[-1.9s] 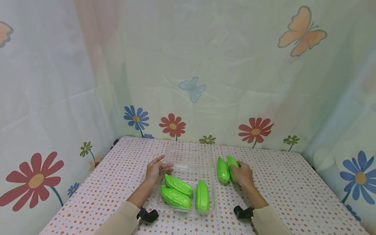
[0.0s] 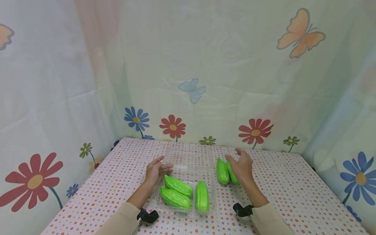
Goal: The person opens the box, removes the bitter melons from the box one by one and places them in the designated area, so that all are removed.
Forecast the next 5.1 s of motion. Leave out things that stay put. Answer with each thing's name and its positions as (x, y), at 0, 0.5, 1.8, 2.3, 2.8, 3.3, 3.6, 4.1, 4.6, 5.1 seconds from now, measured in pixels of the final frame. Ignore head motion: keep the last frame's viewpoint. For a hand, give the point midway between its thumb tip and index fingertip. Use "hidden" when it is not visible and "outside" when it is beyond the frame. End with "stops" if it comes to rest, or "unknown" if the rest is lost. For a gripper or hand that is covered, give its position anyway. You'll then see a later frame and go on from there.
right hand: (241, 152) (231, 150) (204, 159) (197, 164) (188, 173) (185, 177) (184, 179) (182, 181) stops

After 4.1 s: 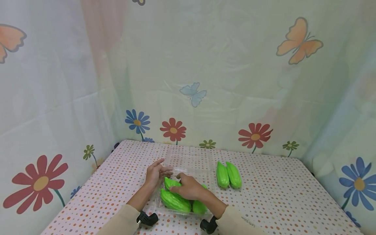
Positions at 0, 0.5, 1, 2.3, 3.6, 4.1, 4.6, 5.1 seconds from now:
green bitter melon: (176, 187) (176, 186) (176, 186) (176, 183) (177, 180) (180, 179) (188, 176) (195, 173)
right hand: (181, 183) (181, 186) (181, 185) (181, 179) (181, 177) (185, 175) (193, 173) (200, 168)

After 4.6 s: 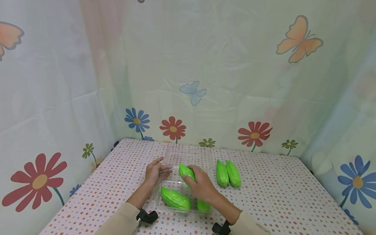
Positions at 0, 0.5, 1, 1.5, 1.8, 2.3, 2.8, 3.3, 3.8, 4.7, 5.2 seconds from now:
green bitter melon: (188, 175) (195, 171) (203, 169) (210, 167) (215, 164) (223, 160) (233, 158) (238, 159) (242, 160) (243, 166) (243, 170)
right hand: (192, 172) (200, 166) (208, 164) (214, 161) (221, 157) (230, 153) (241, 150) (248, 151) (252, 151) (253, 160) (253, 164)

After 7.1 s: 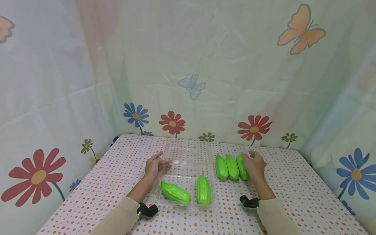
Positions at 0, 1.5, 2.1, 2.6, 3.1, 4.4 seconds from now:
right hand: (256, 152) (216, 147) (199, 156) (189, 164) (182, 176) (173, 190)

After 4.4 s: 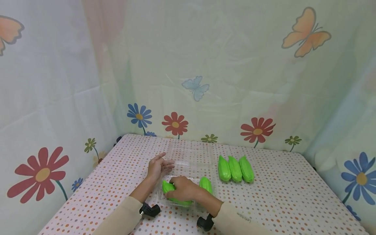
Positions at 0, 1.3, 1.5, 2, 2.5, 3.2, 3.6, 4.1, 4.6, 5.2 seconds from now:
green bitter melon: (175, 194) (175, 194) (175, 194) (174, 193) (175, 192) (174, 189) (174, 185) (178, 179) (183, 178) (197, 169)
right hand: (176, 191) (176, 195) (176, 195) (175, 194) (174, 190) (175, 185) (175, 179) (180, 173) (187, 171) (202, 162)

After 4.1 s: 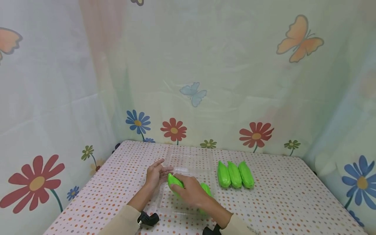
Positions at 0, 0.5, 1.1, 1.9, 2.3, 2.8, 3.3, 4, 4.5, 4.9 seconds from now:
green bitter melon: (177, 185) (182, 184) (197, 175) (210, 170) (215, 169) (225, 166) (235, 162) (246, 160) (252, 161) (255, 163)
right hand: (179, 179) (186, 177) (201, 168) (214, 165) (219, 163) (230, 160) (241, 158) (253, 154) (259, 156) (262, 157)

